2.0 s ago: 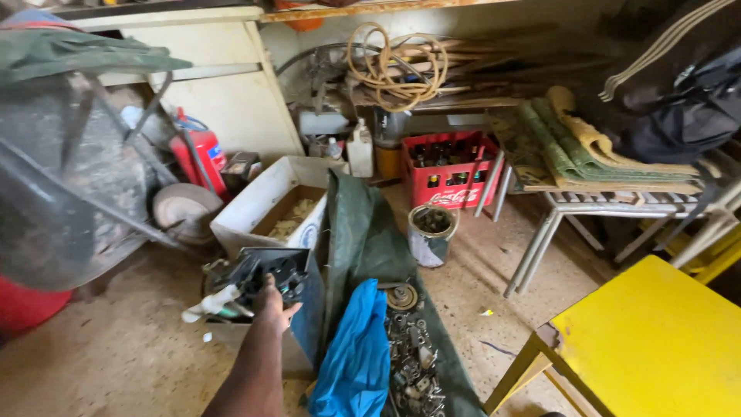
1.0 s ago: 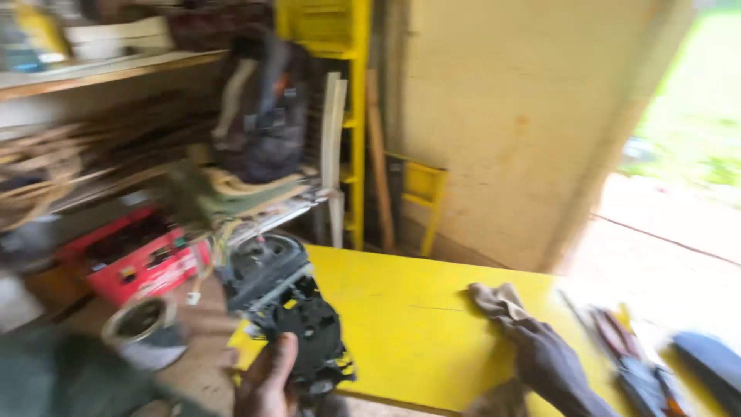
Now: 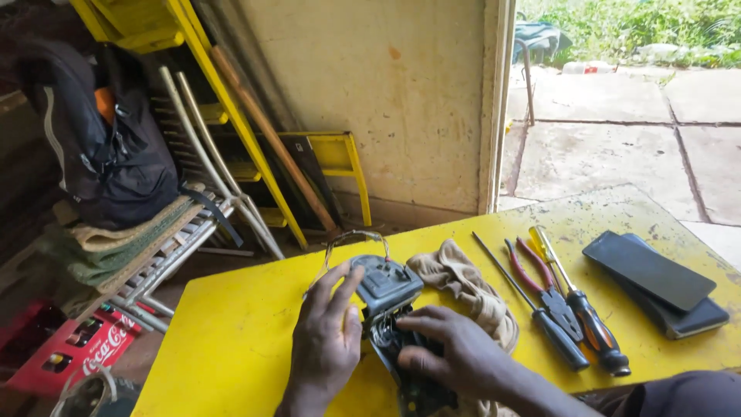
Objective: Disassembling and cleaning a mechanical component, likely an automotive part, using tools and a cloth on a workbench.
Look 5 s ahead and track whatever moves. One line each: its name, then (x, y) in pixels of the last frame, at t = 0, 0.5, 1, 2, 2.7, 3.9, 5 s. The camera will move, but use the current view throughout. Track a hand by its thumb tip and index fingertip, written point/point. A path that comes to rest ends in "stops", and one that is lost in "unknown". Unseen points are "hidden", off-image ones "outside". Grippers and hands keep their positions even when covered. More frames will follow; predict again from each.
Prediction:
black mirror mechanism with wires: (396, 332) (376, 337) (370, 348) (369, 374) (315, 349) (325, 313) (363, 320)
grey rubber base gasket: (380, 279) (354, 290) (334, 303) (329, 316) (247, 350) (296, 346) hidden
beige cloth rag: (469, 292) (469, 292) (469, 292) (469, 292) (455, 305) (304, 350) (306, 338)
left hand: (354, 309)/(361, 273) (336, 307)/(338, 295) (307, 301)/(317, 315) (311, 307)/(313, 329) (230, 338)/(245, 348) (296, 368)/(309, 387) (284, 362)/(314, 335)
right hand: (397, 367)/(394, 322) (426, 407)/(382, 343) (428, 399)/(384, 342) (441, 411)/(393, 336) (471, 309)/(483, 285) outside/(306, 411) (307, 388)/(306, 385)

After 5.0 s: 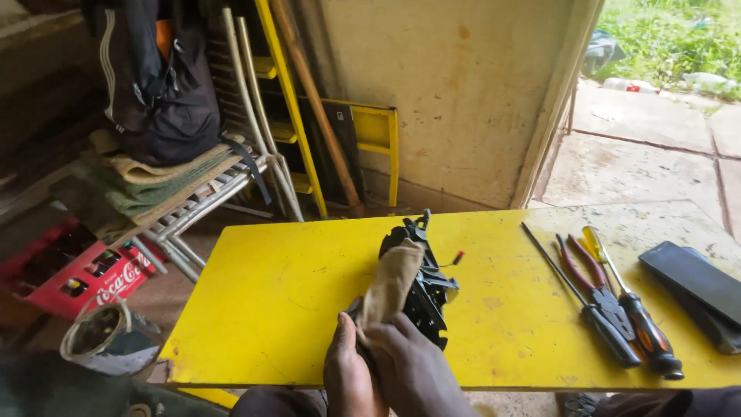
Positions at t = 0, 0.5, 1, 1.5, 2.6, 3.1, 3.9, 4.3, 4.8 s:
black mirror mechanism with wires: (423, 287) (425, 312) (416, 247) (438, 299) (399, 283) (396, 268) (385, 276) (377, 281) (372, 288)
grey rubber base gasket: hidden (385, 340) (370, 318) (376, 330) (375, 298) (389, 289) (428, 297) (435, 296) (434, 301)
beige cloth rag: (390, 290) (480, 291) (419, 274) (419, 279) (464, 328) (447, 288) (492, 271) stops
left hand: (341, 314)/(369, 294) (348, 308)/(365, 301) (359, 318)/(379, 307) (356, 323)/(376, 305) (385, 304)/(383, 291) (381, 286)/(384, 278) (380, 293)/(369, 278) (396, 313)/(374, 277) (411, 311)/(408, 302)
right hand: (367, 342)/(362, 339) (496, 313)/(491, 307) (384, 315)/(380, 295) (397, 351)/(383, 291) (467, 335)/(456, 300) (420, 309)/(417, 293) (454, 351)/(457, 298) (462, 306)/(461, 297) (460, 296)/(454, 290)

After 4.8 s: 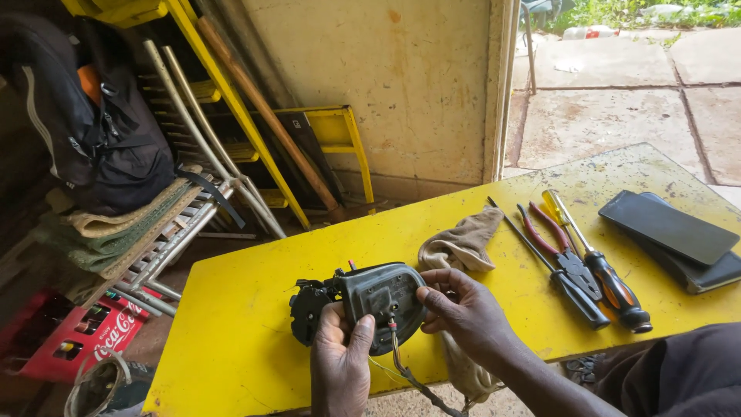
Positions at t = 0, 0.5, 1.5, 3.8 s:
black mirror mechanism with wires: (332, 301) (330, 307) (348, 297) (348, 297)
left hand: (370, 318)/(368, 308) (368, 308)/(364, 300) (355, 353)/(360, 336) outside
right hand: (418, 292)/(415, 285) (419, 288)/(433, 296) (433, 370)/(406, 343) outside

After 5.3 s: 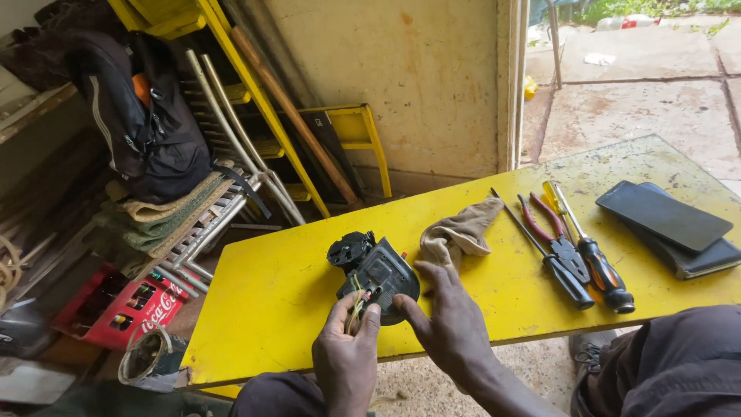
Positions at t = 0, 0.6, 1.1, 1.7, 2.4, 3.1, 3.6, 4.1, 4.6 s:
black mirror mechanism with wires: (361, 264) (369, 265) (365, 267) (353, 279) (338, 295) (334, 309) (336, 313) (341, 321) (340, 334)
grey rubber base gasket: (386, 281) (400, 278) (395, 283) (384, 295) (375, 300) (380, 307) (383, 313) (374, 314) (389, 332)
left hand: (375, 308)/(361, 295) (381, 303)/(369, 317) (359, 299)/(361, 321) (348, 309)/(340, 280) (358, 307)/(348, 291) (366, 314)/(359, 296) (381, 328)/(375, 311) (366, 318)/(369, 302) (390, 341)/(391, 334)
right hand: (397, 298)/(414, 267) (408, 270)/(412, 282) (401, 271)/(408, 282) (392, 279)/(392, 264) (414, 273)/(396, 266) (409, 266)/(406, 283) (406, 269)/(404, 287) (404, 268)/(407, 288) (391, 286)/(393, 290)

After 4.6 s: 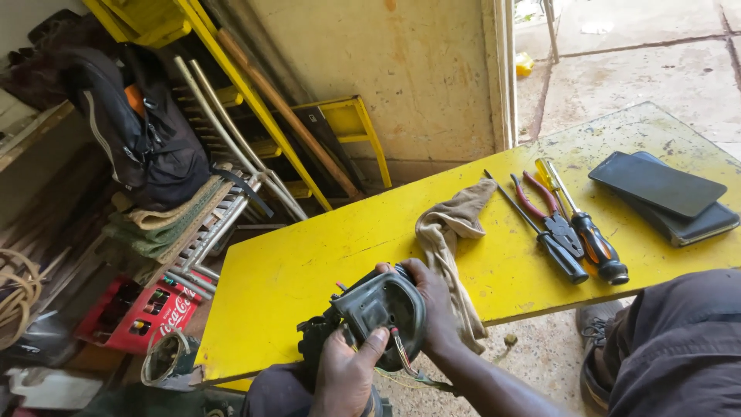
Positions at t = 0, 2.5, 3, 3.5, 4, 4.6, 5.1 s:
grey rubber base gasket: (380, 319) (381, 405) (380, 379) (368, 380) (353, 383) (366, 377) (358, 375)
left hand: (384, 327)/(386, 321) outside/(370, 391) (376, 403)/(361, 361) (367, 405)/(372, 365) (356, 408)/(353, 368) (363, 394)/(367, 373) (356, 386)/(366, 371)
right hand: (381, 275)/(384, 278) (355, 257)/(380, 280) (373, 314)/(382, 335) (378, 360)/(371, 369) (358, 350)/(368, 352) (391, 405)/(388, 387) (382, 409)/(378, 389)

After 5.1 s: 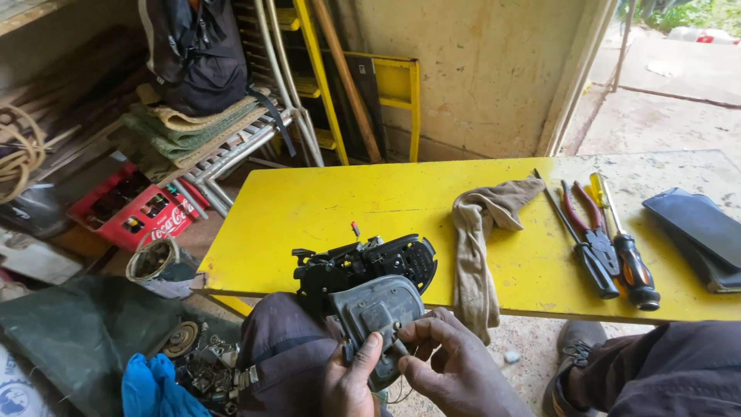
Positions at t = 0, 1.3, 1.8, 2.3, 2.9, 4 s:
black mirror mechanism with wires: (362, 265) (362, 265) (362, 265) (362, 276) (374, 275) (365, 301)
grey rubber base gasket: (377, 323) (404, 318) (384, 338) (397, 353) (411, 376) hidden
left hand: (373, 333)/(381, 323) (305, 363)/(320, 361) (396, 357)/(380, 336) (394, 366)/(387, 368) (388, 304)/(385, 254) (385, 314)/(384, 316)
right hand: (400, 359)/(397, 341) (416, 330)/(417, 317) (408, 358)/(416, 347) (403, 297)/(392, 322) (396, 307)/(394, 328) (399, 332)/(401, 358)

